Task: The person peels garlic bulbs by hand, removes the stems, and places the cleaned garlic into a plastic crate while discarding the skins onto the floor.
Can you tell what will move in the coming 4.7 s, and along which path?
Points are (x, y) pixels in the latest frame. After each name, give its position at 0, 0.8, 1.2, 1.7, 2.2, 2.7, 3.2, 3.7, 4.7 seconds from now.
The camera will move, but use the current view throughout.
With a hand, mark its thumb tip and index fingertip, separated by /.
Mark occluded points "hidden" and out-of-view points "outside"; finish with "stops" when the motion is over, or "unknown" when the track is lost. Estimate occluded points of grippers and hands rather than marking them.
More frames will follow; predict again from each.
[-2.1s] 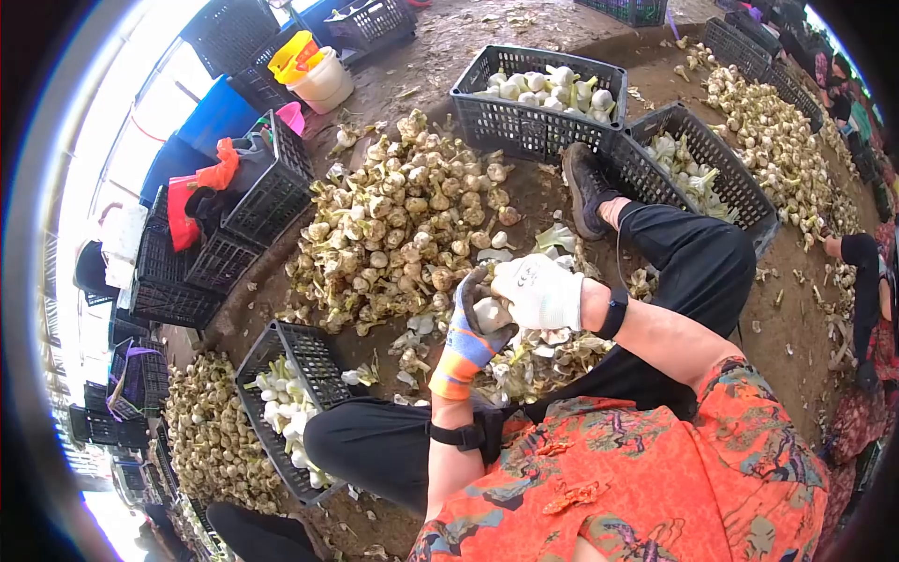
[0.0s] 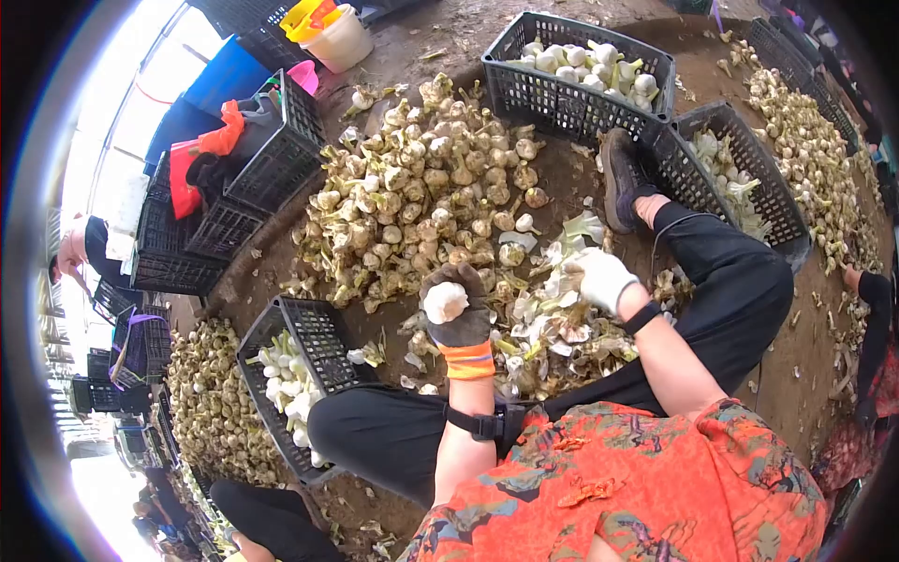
garlic bulb: (511, 254) (526, 201) (489, 266) (481, 293) (486, 286) (510, 307) (514, 321) (475, 301) (466, 298)
left hand: (418, 286)/(427, 283) (491, 272)/(459, 253) (502, 279)/(470, 252) (495, 302)/(463, 278) (472, 303)/(477, 275) (517, 325)/(500, 285) (546, 337)/(511, 279) (484, 301)/(464, 285) (430, 300)/(445, 269)
right hand: (563, 278)/(557, 267) (531, 188)/(529, 188) (487, 250)/(482, 245) (488, 295)/(479, 288) (512, 289)/(504, 273) (567, 244)/(551, 240) (534, 322)/(531, 312) (514, 308)/(515, 296) (523, 265)/(513, 262)

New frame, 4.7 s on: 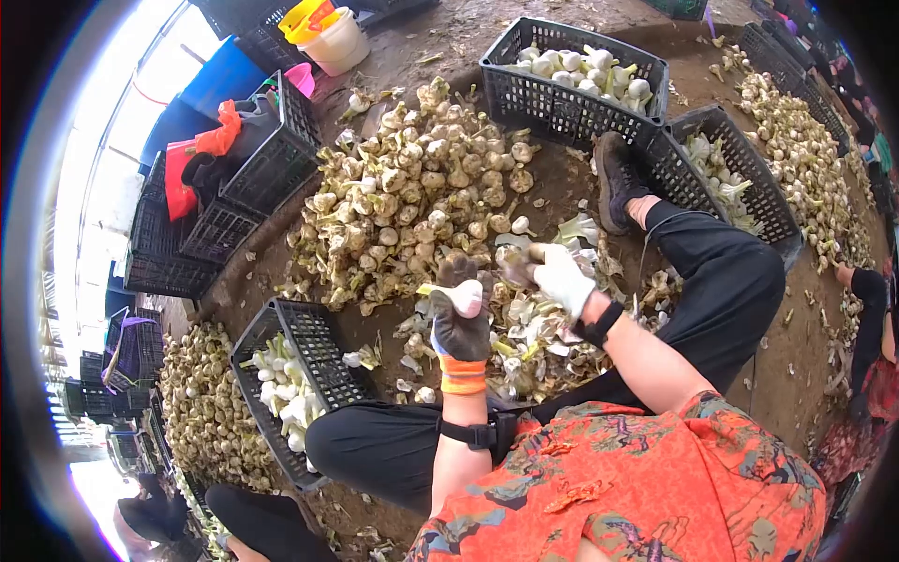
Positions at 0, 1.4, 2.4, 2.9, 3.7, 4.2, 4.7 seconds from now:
garlic bulb: hidden (478, 301) (478, 300) (492, 309) (464, 302) (432, 310) (296, 371)
left hand: (431, 298)/(445, 268) (496, 310)/(461, 282) (484, 304)/(477, 277) (508, 325)/(481, 280) (475, 308)/(452, 291) (403, 322)/(411, 289) (289, 385)/(294, 352)
right hand: (522, 264)/(512, 261) (483, 293)/(476, 280) (518, 293)/(504, 284) (536, 269)/(533, 261) (498, 307)/(500, 296) (546, 281)/(552, 277) (513, 231)/(514, 223)

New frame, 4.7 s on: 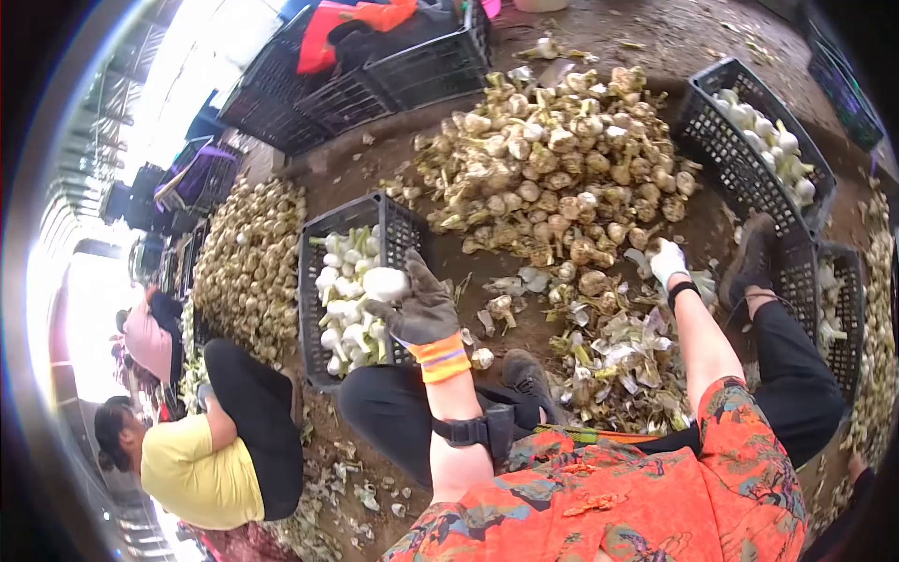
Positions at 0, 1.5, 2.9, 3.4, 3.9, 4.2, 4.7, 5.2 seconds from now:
garlic bulb: hidden (609, 301) (604, 324) (607, 346) (574, 308) (511, 297) hidden hidden
garlic bulb: hidden hidden hidden hidden hidden (594, 287) (555, 277) (471, 341)
left hand: (371, 297)/(392, 264) (483, 294)/(477, 277) (613, 334)/(609, 291) (629, 372)/(624, 304) (561, 304)/(557, 288) (480, 296)/(492, 274) (540, 294)/(547, 286) (521, 305)/(505, 296)
right hand: (647, 253)/(650, 246) (602, 299)/(606, 293) (655, 321)/(642, 309) (623, 347)/(625, 331) (610, 322)/(620, 307) (638, 309)/(647, 310) (592, 291)/(594, 284) (594, 270)/(604, 254)

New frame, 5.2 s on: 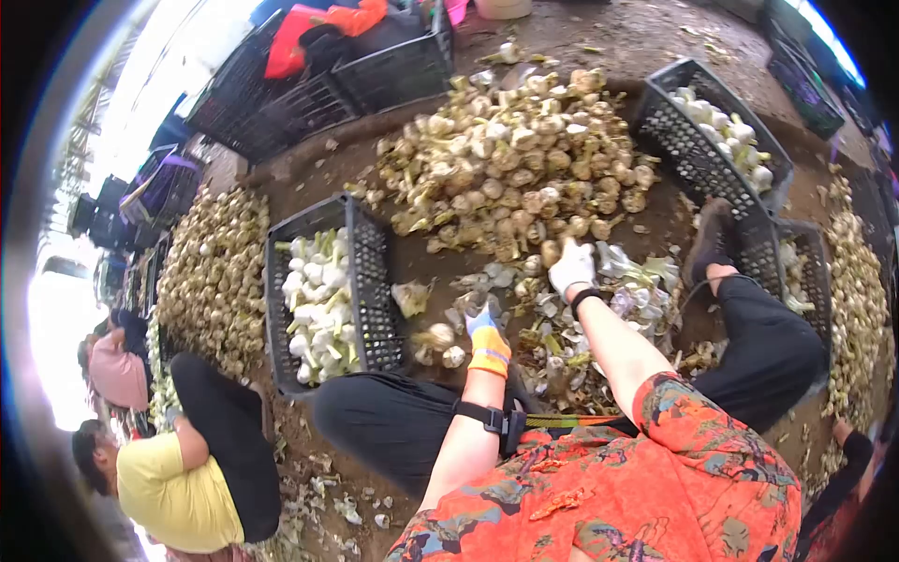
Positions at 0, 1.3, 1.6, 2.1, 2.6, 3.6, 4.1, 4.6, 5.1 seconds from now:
garlic bulb: (440, 337) (440, 337) (440, 337) (440, 337) (440, 337) (440, 337) (440, 337) (447, 324) (455, 309)
garlic bulb: (552, 253) (503, 346) (507, 356) (523, 303) (523, 307) (545, 328) (531, 309) (590, 281) (746, 140)
left hand: (491, 298)/(474, 291) (532, 345)/(484, 313) (540, 370)/(495, 326) (536, 322)/(504, 282) (553, 315)/(519, 274) (565, 340)/(537, 288) (501, 305)/(515, 282) (506, 296)/(486, 286) (465, 310)/(446, 295)
right hand: (560, 260)/(569, 244) (507, 349)/(497, 329) (543, 359)/(529, 344) (553, 308)/(548, 291) (571, 316)/(557, 300) (576, 319)/(577, 310) (595, 293)/(600, 285) (609, 264)/(597, 261) (713, 200)/(696, 193)

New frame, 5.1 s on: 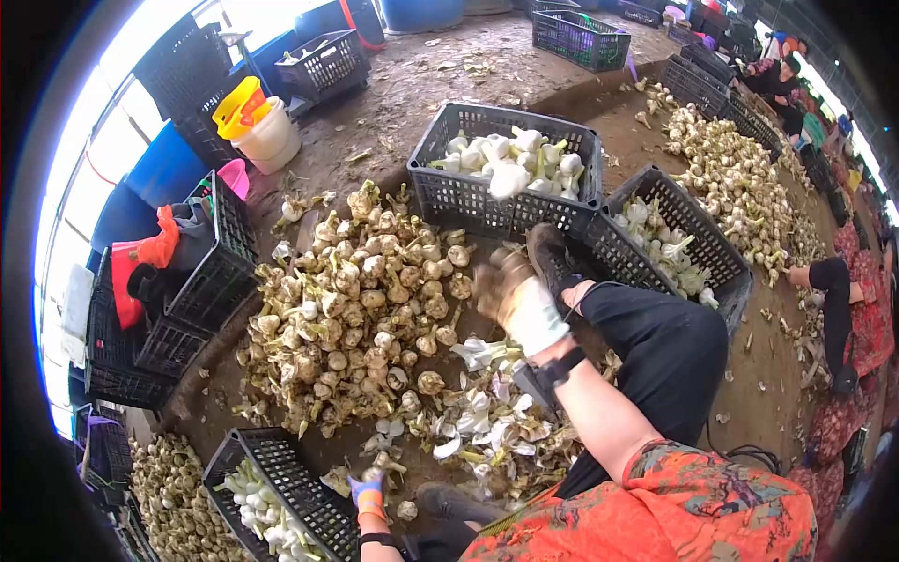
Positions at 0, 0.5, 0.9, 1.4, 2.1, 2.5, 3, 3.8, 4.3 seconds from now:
garlic bulb: (374, 476) (404, 463) (436, 473) (433, 453) (469, 480) (469, 469) (455, 469) (424, 436) (482, 372)
left hand: (380, 475)/(359, 468) (424, 479)/(376, 440) (451, 474)/(402, 455) (442, 456)/(415, 430) (490, 497)/(450, 442) (486, 462)/(439, 432) (413, 473)/(427, 440) (383, 438)/(402, 426) (394, 441)/(388, 407)
right hand: (505, 273)/(486, 277) (438, 450)/(426, 446) (454, 464)/(435, 458) (479, 444)/(466, 426) (530, 376)/(527, 352) (498, 454)/(491, 437) (504, 403)/(506, 396) (509, 475)/(501, 466) (502, 332)/(477, 339)

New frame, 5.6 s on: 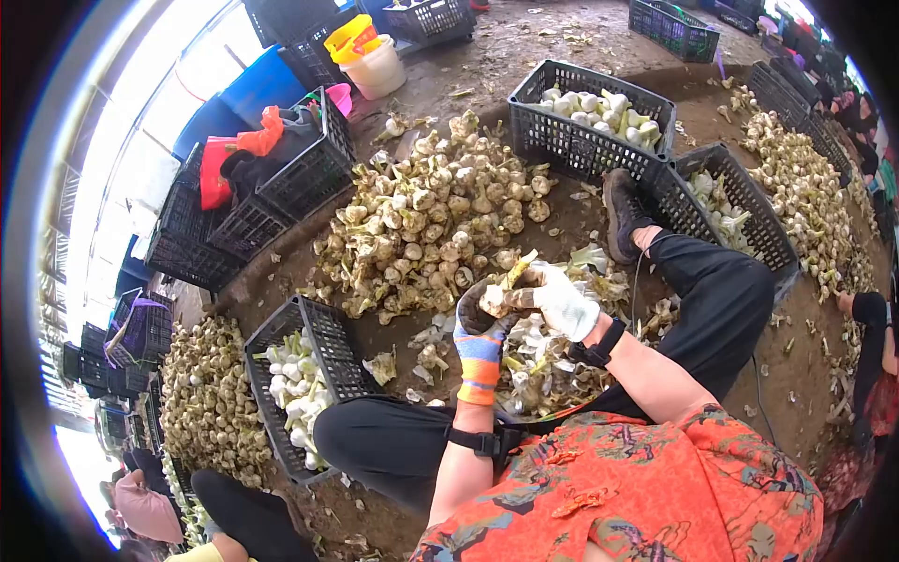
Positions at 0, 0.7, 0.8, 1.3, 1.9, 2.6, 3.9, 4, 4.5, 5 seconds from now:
garlic bulb: (496, 299) (504, 294) (504, 298) (508, 313) (507, 312) (513, 311) hidden hidden hidden hidden
garlic bulb: (538, 211) (538, 211) (538, 211) (538, 211) (538, 211) (538, 211) (519, 216) (491, 241) (487, 301) (466, 301)
left hand: (513, 314)/(484, 285) (509, 298)/(499, 277) (517, 302)/(505, 281) (532, 329)/(505, 280) (534, 327)/(499, 278) (530, 325)/(504, 283) (420, 287)/(401, 269) (478, 283)/(444, 260) (510, 315)/(468, 285) (461, 311)/(463, 290)
right hand: (509, 299)/(501, 288) (540, 291)/(530, 278) (539, 292)/(528, 280) (555, 291)/(551, 274) (531, 304)/(524, 292) (532, 301)/(534, 291) (525, 206)/(523, 205) (510, 224)/(506, 223) (498, 290)/(490, 284) (518, 298)/(504, 281)

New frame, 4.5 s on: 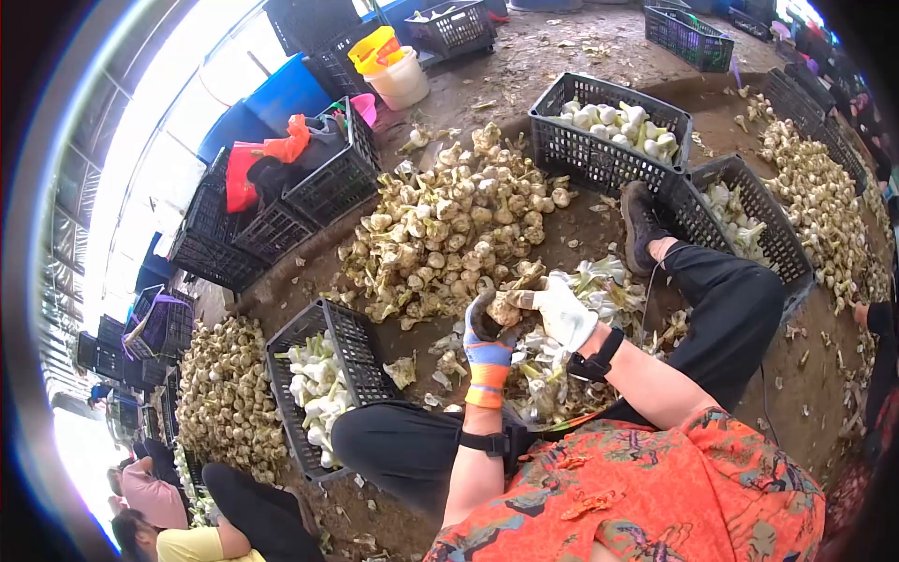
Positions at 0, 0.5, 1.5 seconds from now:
garlic bulb: (506, 308) (485, 308) (500, 311)
left hand: (527, 322)/(488, 292) (480, 316)/(483, 297) (515, 319)/(487, 286)
right hand: (515, 297)/(508, 291) (534, 306)/(522, 289) (573, 280)/(573, 268)

